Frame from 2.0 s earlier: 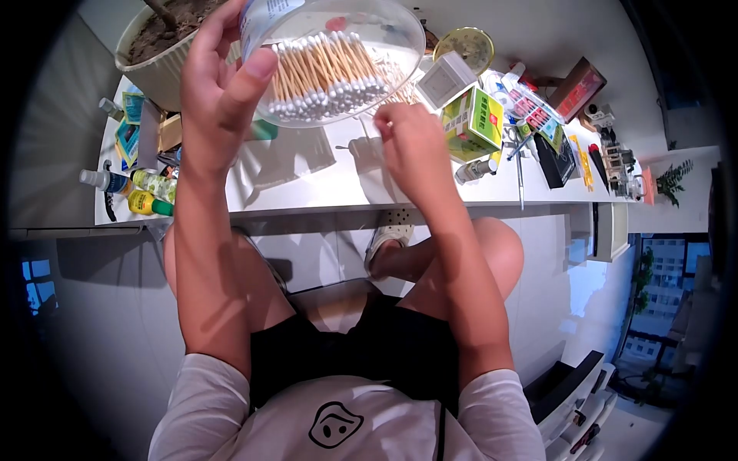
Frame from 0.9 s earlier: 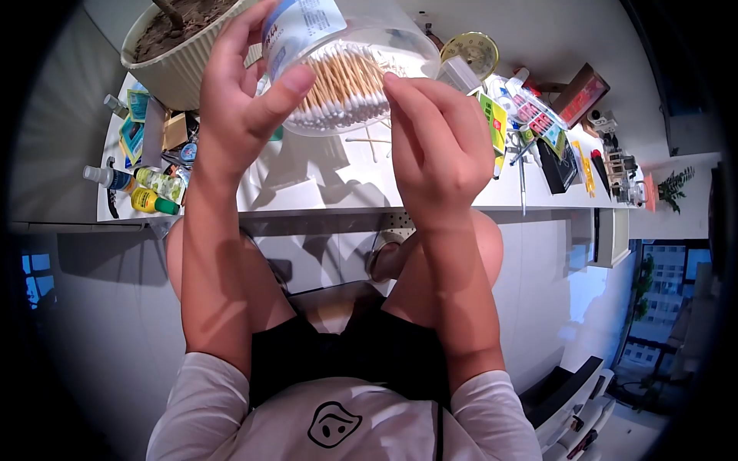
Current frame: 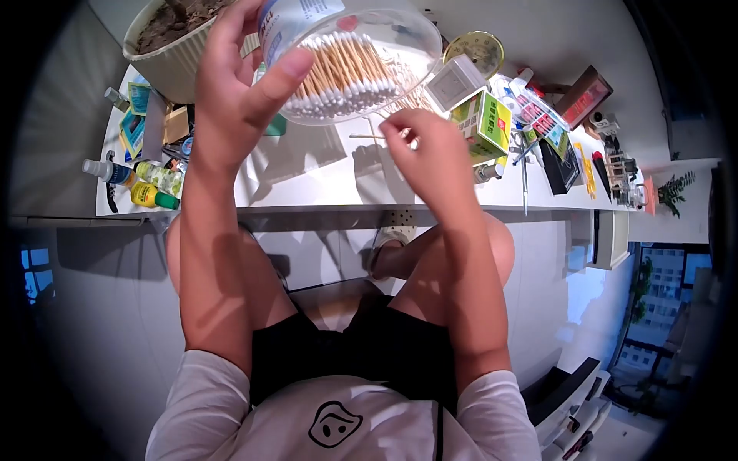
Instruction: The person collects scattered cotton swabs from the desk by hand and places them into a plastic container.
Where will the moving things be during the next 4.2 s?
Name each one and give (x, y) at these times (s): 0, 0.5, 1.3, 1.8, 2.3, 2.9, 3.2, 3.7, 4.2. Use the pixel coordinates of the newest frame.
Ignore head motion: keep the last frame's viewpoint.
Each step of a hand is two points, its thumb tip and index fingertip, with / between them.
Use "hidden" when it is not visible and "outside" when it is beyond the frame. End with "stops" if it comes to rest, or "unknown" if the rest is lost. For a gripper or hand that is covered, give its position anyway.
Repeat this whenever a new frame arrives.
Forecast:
wooden cotton swab: (371, 136) (381, 108) (396, 64) (387, 65) hidden hidden hidden hidden hidden
wooden cotton swab: (374, 136) (374, 136) (374, 136) (374, 136) (374, 136) (383, 124) (388, 118) (395, 108) (409, 65)
right hand: (394, 128)/(393, 127) (369, 119)/(368, 109) (423, 99)/(427, 83) (408, 98)/(410, 80) (470, 114)/(455, 101) (373, 146)/(379, 146) (451, 104)/(452, 106) (425, 123)/(439, 113) (442, 114)/(432, 89)

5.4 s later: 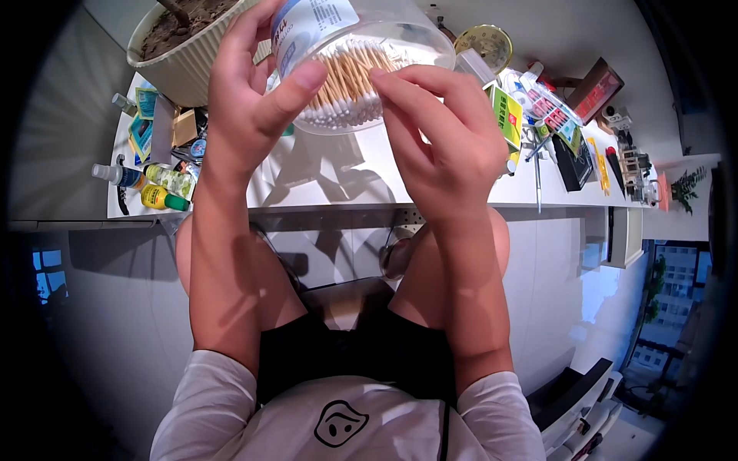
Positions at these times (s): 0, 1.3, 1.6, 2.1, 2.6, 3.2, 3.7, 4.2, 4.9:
clear plastic swab container: (361, 65) (347, 60) (341, 55) (354, 55) (353, 57) (352, 58) (358, 62) (339, 53) (339, 45)
wooden cotton swab: hidden hidden hidden (346, 101) (308, 74) hidden hidden hidden hidden
left hand: (297, 66)/(275, 2) (276, 53)/outside (264, 47)/outside (273, 51)/(269, 1) unknown
right hand: (395, 96)/(382, 78) (402, 134)/(399, 132) (421, 97)/(416, 76) (376, 144)/(364, 129) (338, 122)/(327, 93) (369, 110)/(373, 81) (373, 104)/(379, 90) (408, 134)/(414, 133) (451, 104)/(446, 90)

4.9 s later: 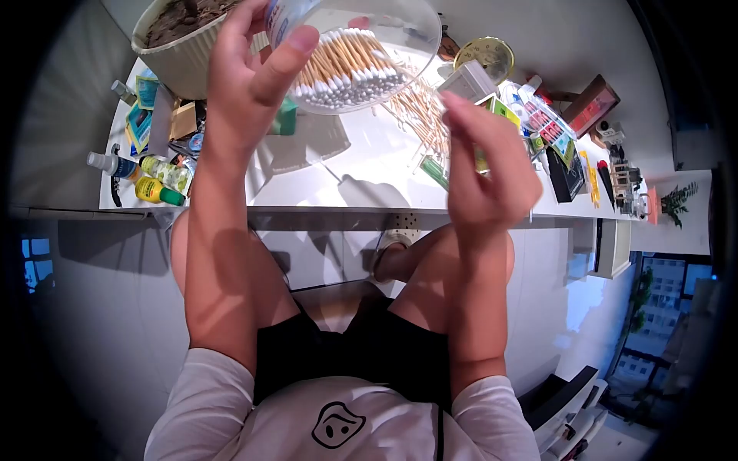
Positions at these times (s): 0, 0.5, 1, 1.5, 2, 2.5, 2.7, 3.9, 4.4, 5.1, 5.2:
clear plastic swab container: (354, 48) (380, 68) (359, 60) (356, 56) (345, 45) (380, 48) (391, 54) (362, 54) (342, 37) (357, 44) (360, 46)
wooden cotton swab: (417, 77) (359, 72) hidden hidden hidden hidden hidden hidden hidden hidden hidden
wooden cotton swab: hidden hidden hidden hidden (476, 79) (364, 74) hidden hidden hidden hidden hidden
wooden cotton swab: hidden hidden hidden hidden hidden hidden hidden hidden (570, 72) (290, 190) (283, 187)
left hand: (287, 33)/outside (327, 57)/(304, 1) (285, 45)/outside (279, 42)/outside (265, 29)/outside (340, 55)/outside (350, 70)/outside (271, 36)/outside (243, 18)/outside (275, 39)/outside (278, 41)/outside
right hand: (460, 116)/(458, 103) (379, 103)/(378, 91) (446, 111)/(443, 107) (397, 127)/(409, 126) (492, 102)/(499, 97) (392, 139)/(390, 100) (365, 138)/(362, 93) (401, 128)/(405, 124) (558, 106)/(553, 101) (340, 153)/(327, 147) (330, 152)/(319, 139)

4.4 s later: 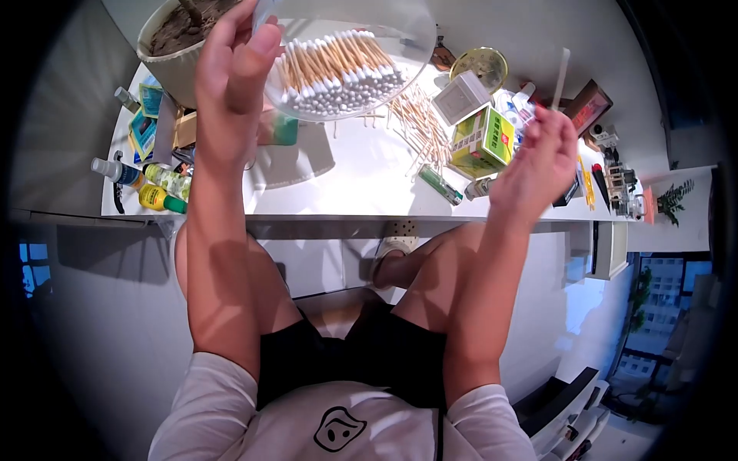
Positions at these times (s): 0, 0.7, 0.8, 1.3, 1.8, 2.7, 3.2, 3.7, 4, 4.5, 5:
clear plastic swab container: (346, 53) (360, 60) (363, 62) (363, 63) (359, 65) (368, 72) (369, 75) (368, 72) (366, 74) (363, 71) (353, 66)
wooden cotton swab: (560, 81) (298, 198) (291, 195) (291, 185) (376, 87) (316, 95) hidden hidden hidden hidden hidden
left hand: (256, 34)/(265, 4) (285, 55)/(280, 8) (288, 57)/(282, 8) (287, 56)/(283, 8) (288, 52)/(280, 9) (297, 58)/(289, 10) (302, 59)/(291, 9) (298, 58)/(288, 9) (302, 59)/(281, 4) (291, 57)/(286, 6) (276, 47)/(271, 8)
right hand: (549, 114)/(545, 109) (345, 162)/(333, 157) (335, 162)/(325, 150) (340, 149)/(332, 137) (402, 117)/(400, 100) (334, 132)/(334, 112) (347, 137)/(343, 114) (340, 136)/(339, 104) (382, 130)/(380, 103) (364, 151)/(339, 120) (393, 131)/(398, 130)

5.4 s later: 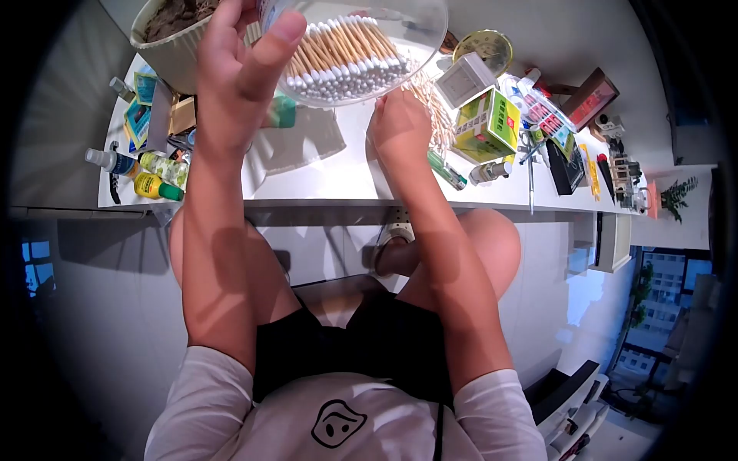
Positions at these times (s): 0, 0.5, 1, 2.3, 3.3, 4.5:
clear plastic swab container: (355, 43) (351, 35) (353, 24) (345, 22) (351, 33) (361, 40)
wooden cotton swab: hidden hidden (363, 110) (486, 56) hidden hidden
left hand: (277, 23)/outside (272, 17)/outside (303, 22)/outside (275, 15)/outside (282, 19)/outside (283, 26)/outside
right hand: (381, 104)/(387, 105) (452, 90)/(451, 85) (484, 104)/(515, 93) (512, 87)/(523, 81) (391, 108)/(391, 106) (404, 62)/(417, 24)

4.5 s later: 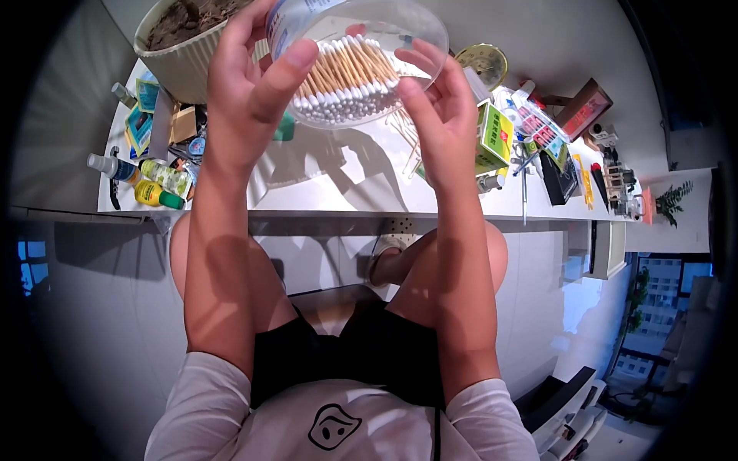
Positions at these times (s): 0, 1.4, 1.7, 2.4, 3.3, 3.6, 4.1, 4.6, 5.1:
clear plastic swab container: (359, 60) (350, 56) (351, 59) (330, 49) (336, 49) (341, 54) (344, 54) (347, 54) (340, 43)
wooden cotton swab: hidden (398, 59) (378, 56) hidden hidden hidden hidden hidden hidden
wooden cotton swab: hidden hidden hidden hidden (395, 52) (380, 52) hidden hidden hidden
left hand: (286, 48)/(276, 4) (297, 54)/(270, 1) (307, 61)/(275, 3) (265, 36)/outside (277, 43)/outside (284, 43)/(259, 1) (272, 40)/(267, 4) (284, 45)/(275, 6) (283, 36)/(268, 2)
right hand: (399, 82)/(413, 44) (444, 104)/(440, 83) (414, 94)/(410, 78) (360, 113)/(371, 115) (427, 100)/(433, 92) (402, 72)/(406, 64) (371, 104)/(382, 108) (367, 115)/(374, 115) (440, 102)/(444, 102)

